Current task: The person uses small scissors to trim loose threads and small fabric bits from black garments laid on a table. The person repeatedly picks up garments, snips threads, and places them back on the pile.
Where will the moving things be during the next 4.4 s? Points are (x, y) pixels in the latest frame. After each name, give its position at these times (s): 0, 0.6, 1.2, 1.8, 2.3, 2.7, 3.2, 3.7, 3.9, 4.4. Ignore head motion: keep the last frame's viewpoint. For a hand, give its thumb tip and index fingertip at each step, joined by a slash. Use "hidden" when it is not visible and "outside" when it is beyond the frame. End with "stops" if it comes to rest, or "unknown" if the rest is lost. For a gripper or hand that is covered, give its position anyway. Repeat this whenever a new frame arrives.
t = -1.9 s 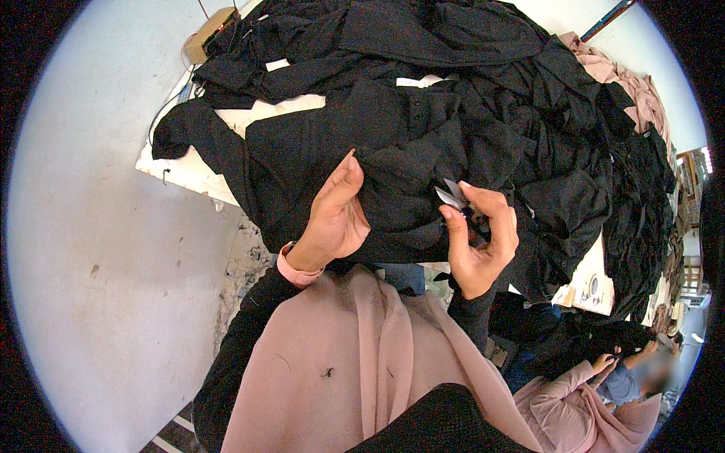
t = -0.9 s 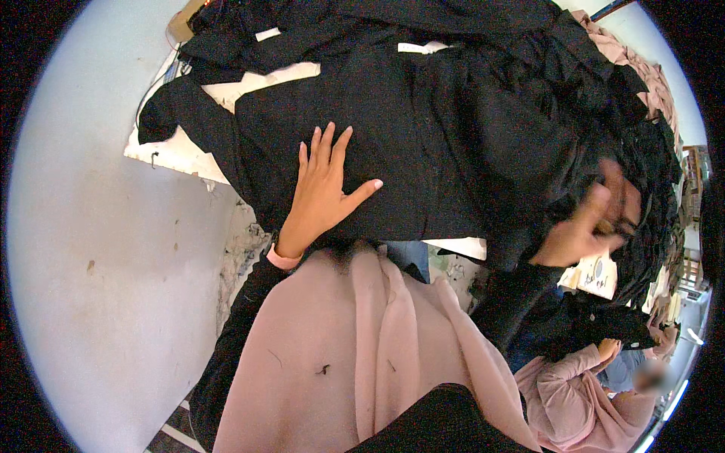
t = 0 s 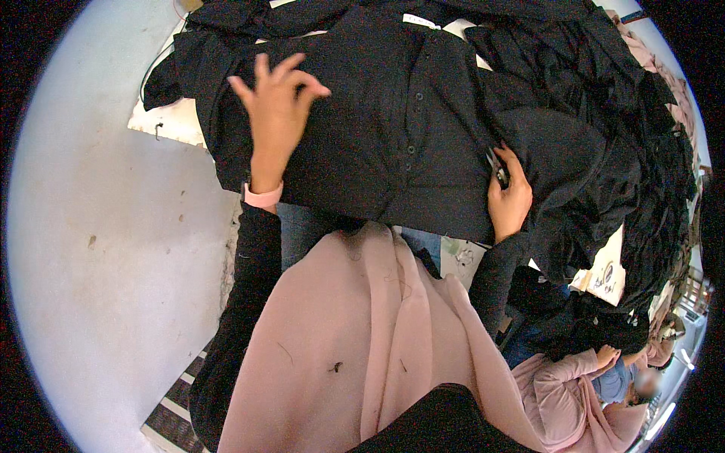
small black thread snips: (538, 182) (474, 157) (426, 124) (458, 154) (429, 176) (427, 164) (435, 144) (433, 124) (440, 111) (446, 103)
black button-up shirt: (402, 136) (390, 138) (386, 138) (388, 134) (394, 129) (403, 136) (398, 137) (403, 137) stops
left hand: (321, 87)/(315, 85) (384, 117)/(378, 113) (380, 100)/(380, 100) (393, 208)/(377, 191) (392, 165)/(397, 156) (389, 146)/(390, 139) (395, 119)/(391, 112) (405, 110)/(399, 105) (406, 89)/(401, 86) (430, 69)/(424, 57)

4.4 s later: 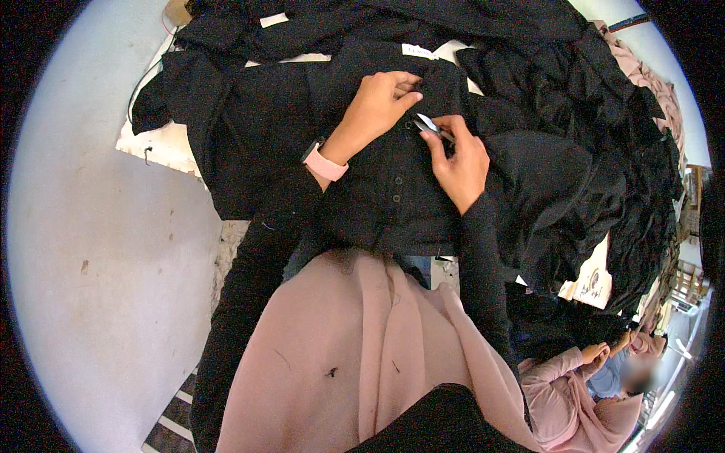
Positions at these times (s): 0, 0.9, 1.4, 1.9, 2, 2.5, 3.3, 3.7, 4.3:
small black thread snips: (437, 129) (487, 159) (486, 177) (487, 175) (483, 172) (526, 162) (483, 174) (484, 171) (476, 173)
black button-up shirt: (397, 159) (444, 175) (440, 182) (441, 185) (441, 185) (438, 180) (436, 181) (434, 179) (429, 175)
left hand: (422, 94)/(416, 80) (437, 176)/(449, 135) (427, 192)/(445, 154) (422, 196)/(444, 151) (423, 197)/(444, 152) (419, 192)/(438, 151) (414, 195)/(441, 154) (409, 193)/(438, 152) (428, 194)/(437, 171)
right hand: (428, 132)/(438, 126) (476, 164)/(492, 150) (467, 177)/(483, 164) (472, 176)/(488, 166) (466, 172)/(483, 162) (501, 136)/(505, 138) (463, 175)/(472, 162) (466, 169)/(478, 160) (450, 169)/(454, 159)

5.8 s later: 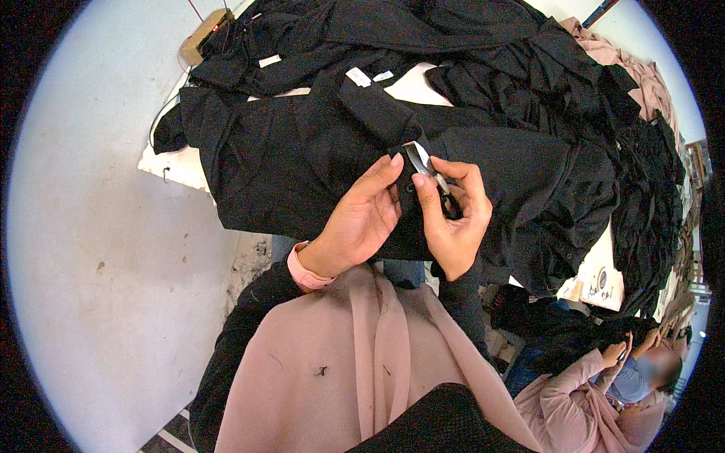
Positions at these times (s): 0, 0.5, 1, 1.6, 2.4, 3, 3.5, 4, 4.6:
small black thread snips: (433, 178) (438, 179) (449, 191) (461, 169) (461, 188) (533, 176) (499, 184) (422, 202) (365, 270)
black button-up shirt: (406, 187) (411, 189) (398, 201) (413, 204) (408, 188) (397, 175) (390, 172) (378, 179) (370, 177)
left hand: (393, 158)/(411, 156) (390, 161)/(413, 156) (400, 164)/(427, 146) (428, 179)/(435, 173) (412, 163)/(429, 170) (375, 141)/(371, 123) (336, 107)/(326, 84) (340, 200)/(321, 180) (299, 174)/(309, 131)
right hand: (418, 175)/(433, 164) (427, 177)/(434, 172) (412, 179)/(437, 157) (446, 170)/(441, 162) (441, 183)/(452, 173) (505, 165)/(509, 163) (476, 158)/(480, 182) (423, 208)/(420, 193) (374, 262)/(360, 250)

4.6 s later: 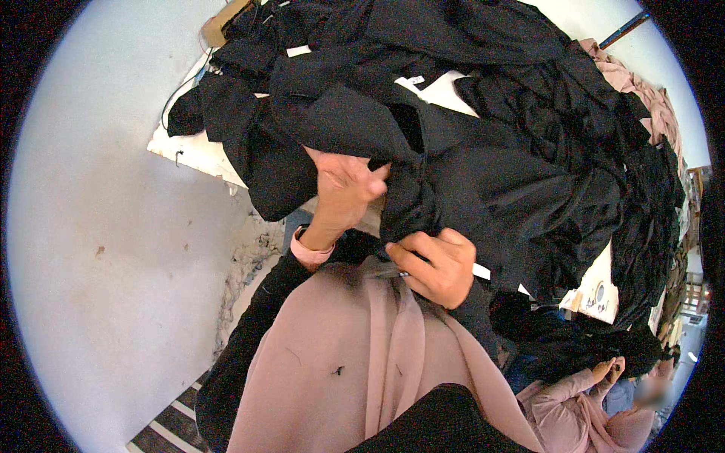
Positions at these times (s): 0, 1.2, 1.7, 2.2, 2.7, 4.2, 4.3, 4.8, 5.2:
small black thread snips: (393, 272) (463, 159) (467, 158) (453, 177) (450, 182) (500, 192) (496, 198) (482, 248) (471, 203)
black button-up shirt: (408, 181) (419, 179) (417, 169) (415, 174) (413, 180) (433, 200) (433, 200) (437, 182) (428, 178)
left hand: (338, 171)/(349, 129) (426, 197)/(412, 166) (416, 189)/(430, 140) (420, 191)/(441, 139) (421, 197)/(446, 142) (417, 198)/(419, 187) (415, 197)/(420, 188) (416, 191)/(419, 188) (422, 190)/(409, 178)
right hand: (401, 264)/(390, 252) (441, 146)/(436, 159) (446, 155)/(459, 154) (437, 177)/(447, 179) (431, 180)/(445, 181) (462, 193)/(473, 159) (458, 200)/(473, 157) (440, 242)/(444, 232) (455, 201)/(475, 188)

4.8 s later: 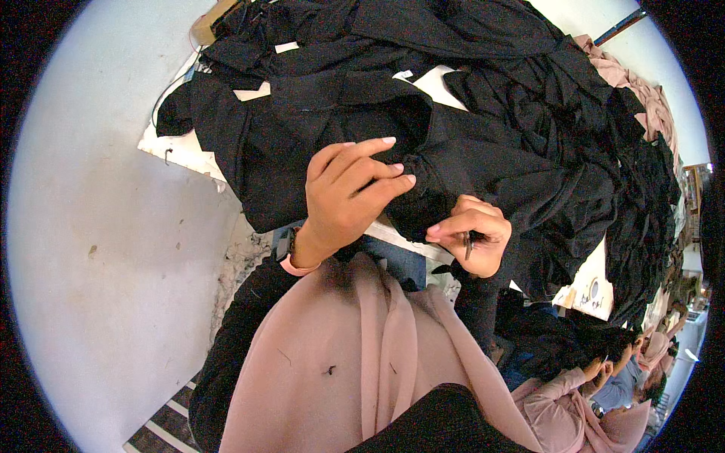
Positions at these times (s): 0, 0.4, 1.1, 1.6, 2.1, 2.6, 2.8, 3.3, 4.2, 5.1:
small black thread snips: (469, 242) (457, 197) (422, 188) hidden hidden hidden hidden hidden hidden hidden
black button-up shirt: (421, 176) (412, 172) (394, 171) (375, 158) hidden hidden hidden hidden hidden hidden
left hand: (401, 185)/(402, 182) (407, 184)/(393, 172) (372, 142)/(373, 139) (193, 138)/(200, 126) (245, 135)/(252, 133) (294, 143)/(295, 143) (294, 142)/(295, 142) (295, 143)/(296, 143) (295, 143)/(296, 142) (306, 146)/(300, 147)
right hand: (425, 237)/(429, 227) (440, 194)/(461, 181) (384, 197)/(392, 166) (462, 153)/(461, 168) (654, 293)/(650, 299) (608, 286)/(607, 290) (610, 296)/(608, 299) (612, 314)/(611, 318) (609, 334)/(609, 337) (604, 343)/(605, 348)

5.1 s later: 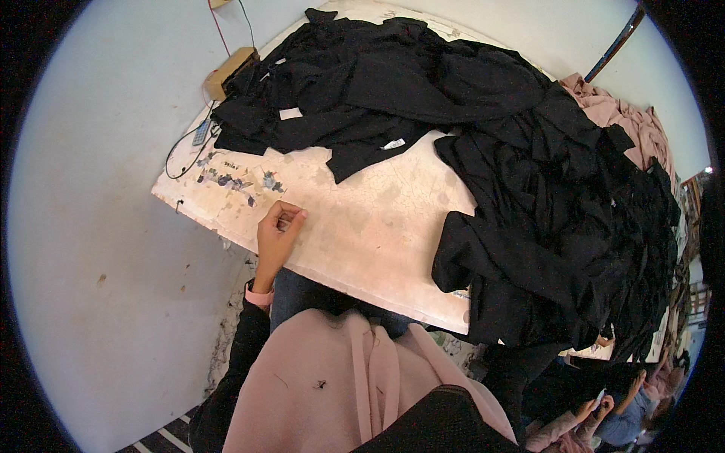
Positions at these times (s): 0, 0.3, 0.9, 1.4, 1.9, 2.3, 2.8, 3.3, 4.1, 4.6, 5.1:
small black thread snips: hidden hidden hidden hidden hidden hidden (525, 189) (440, 285) (477, 115) (402, 305) hidden
black long-sleeved garment: (426, 86) (426, 86) (426, 86) (426, 86) (455, 83) (489, 104) (468, 140) (475, 153) (433, 82) (403, 129) (390, 142)
left hand: (305, 213)/(300, 212) (360, 173)/(353, 148) (410, 130)/(406, 106) (412, 127)/(409, 107) (395, 86)/(393, 83) (154, 133)/(168, 105) (103, 230)/(107, 206) (414, 221)/(367, 149) (387, 115)/(361, 82) (350, 105)/(336, 85) (363, 167)/(347, 143)
right hand: (606, 382)/(608, 386) (606, 385)/(608, 389) (609, 373)/(614, 372) (608, 327)/(618, 319) (611, 365)/(619, 370) (598, 305)/(607, 300) (519, 189)/(525, 166) (446, 291)/(452, 254) (472, 118)/(479, 91) (393, 319)/(367, 290) outside

